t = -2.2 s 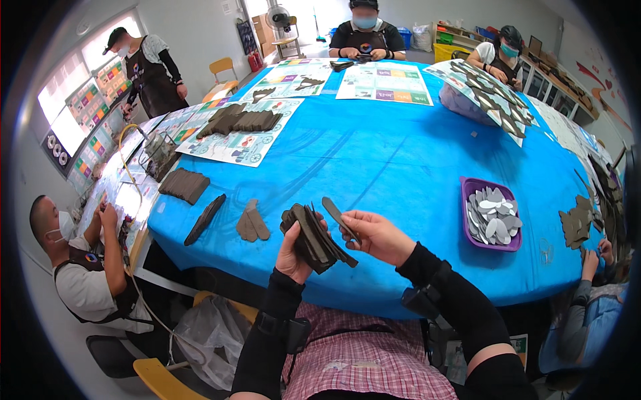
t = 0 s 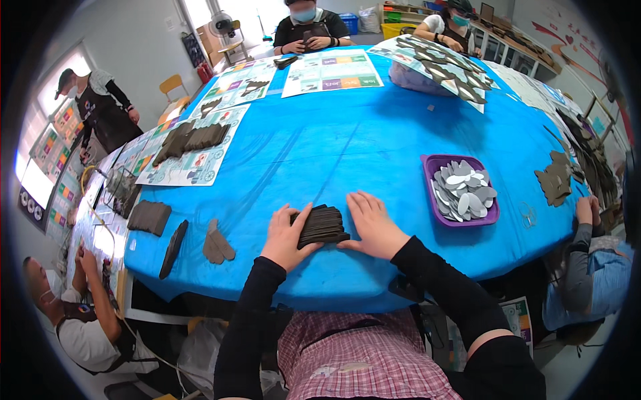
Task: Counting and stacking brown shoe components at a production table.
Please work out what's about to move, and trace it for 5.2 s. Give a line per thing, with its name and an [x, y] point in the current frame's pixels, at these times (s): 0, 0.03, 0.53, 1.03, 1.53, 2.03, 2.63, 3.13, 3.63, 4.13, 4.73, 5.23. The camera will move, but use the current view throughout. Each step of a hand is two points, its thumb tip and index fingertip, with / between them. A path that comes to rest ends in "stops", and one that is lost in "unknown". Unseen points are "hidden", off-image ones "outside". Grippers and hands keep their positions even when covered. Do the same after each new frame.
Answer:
thick stack of brown shoe strips: [320, 226] [323, 225] [327, 224] [323, 222] [317, 223] [318, 222] [318, 223] [325, 222] [323, 222] [324, 222] [316, 225] [321, 200]
left hand: [322, 246]/[310, 205] [322, 246]/[309, 205] [329, 239]/[320, 199] [307, 209]/[294, 187] [260, 204]/[269, 190] unknown
right hand: [341, 243]/[349, 199] [343, 244]/[354, 200] [323, 252]/[343, 197] [324, 240]/[334, 202] [323, 242]/[332, 200] [325, 241]/[334, 197] [325, 242]/[335, 202] [326, 245]/[338, 194] [326, 245]/[343, 190] [323, 243]/[338, 190] [326, 238]/[322, 204] [329, 211]/[331, 183]

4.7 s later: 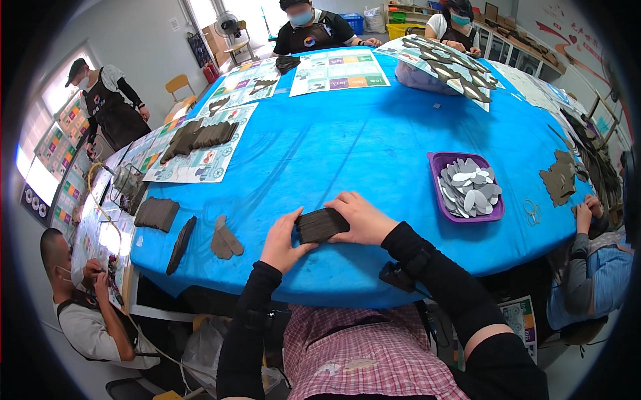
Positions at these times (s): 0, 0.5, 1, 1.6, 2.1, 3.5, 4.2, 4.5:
thick stack of brown shoe strips: [322, 225] [325, 201] [323, 190] [178, 272] [180, 328] [122, 235] [169, 209] [173, 209]
left hand: [314, 246]/[301, 209] [286, 242]/[259, 221] [282, 243]/[261, 226] [183, 311]/[202, 284] [178, 335]/[191, 309] [137, 248]/[149, 199] [194, 213]/[175, 196] [201, 217]/[175, 196]
right hand: [332, 237]/[328, 204] [335, 211]/[336, 184] [331, 203]/[337, 178] [211, 300]/[207, 267] [202, 338]/[193, 310] [165, 218]/[153, 234] [378, 253]/[375, 227] [375, 258]/[376, 226]

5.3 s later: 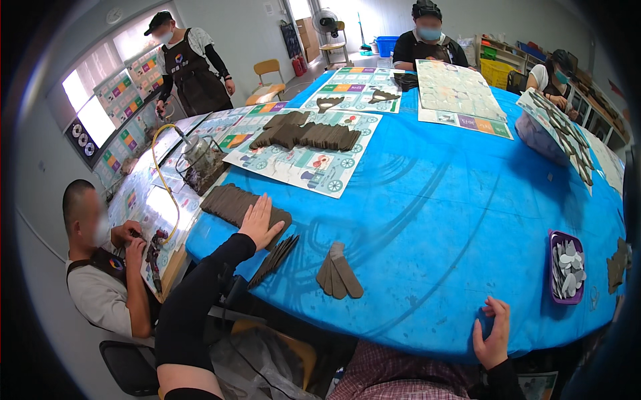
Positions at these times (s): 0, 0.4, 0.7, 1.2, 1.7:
left hand: [281, 225]/[267, 199] [239, 219]/[238, 215] [245, 248]/[254, 254] [233, 244]/[238, 244] [276, 265]/[254, 250]

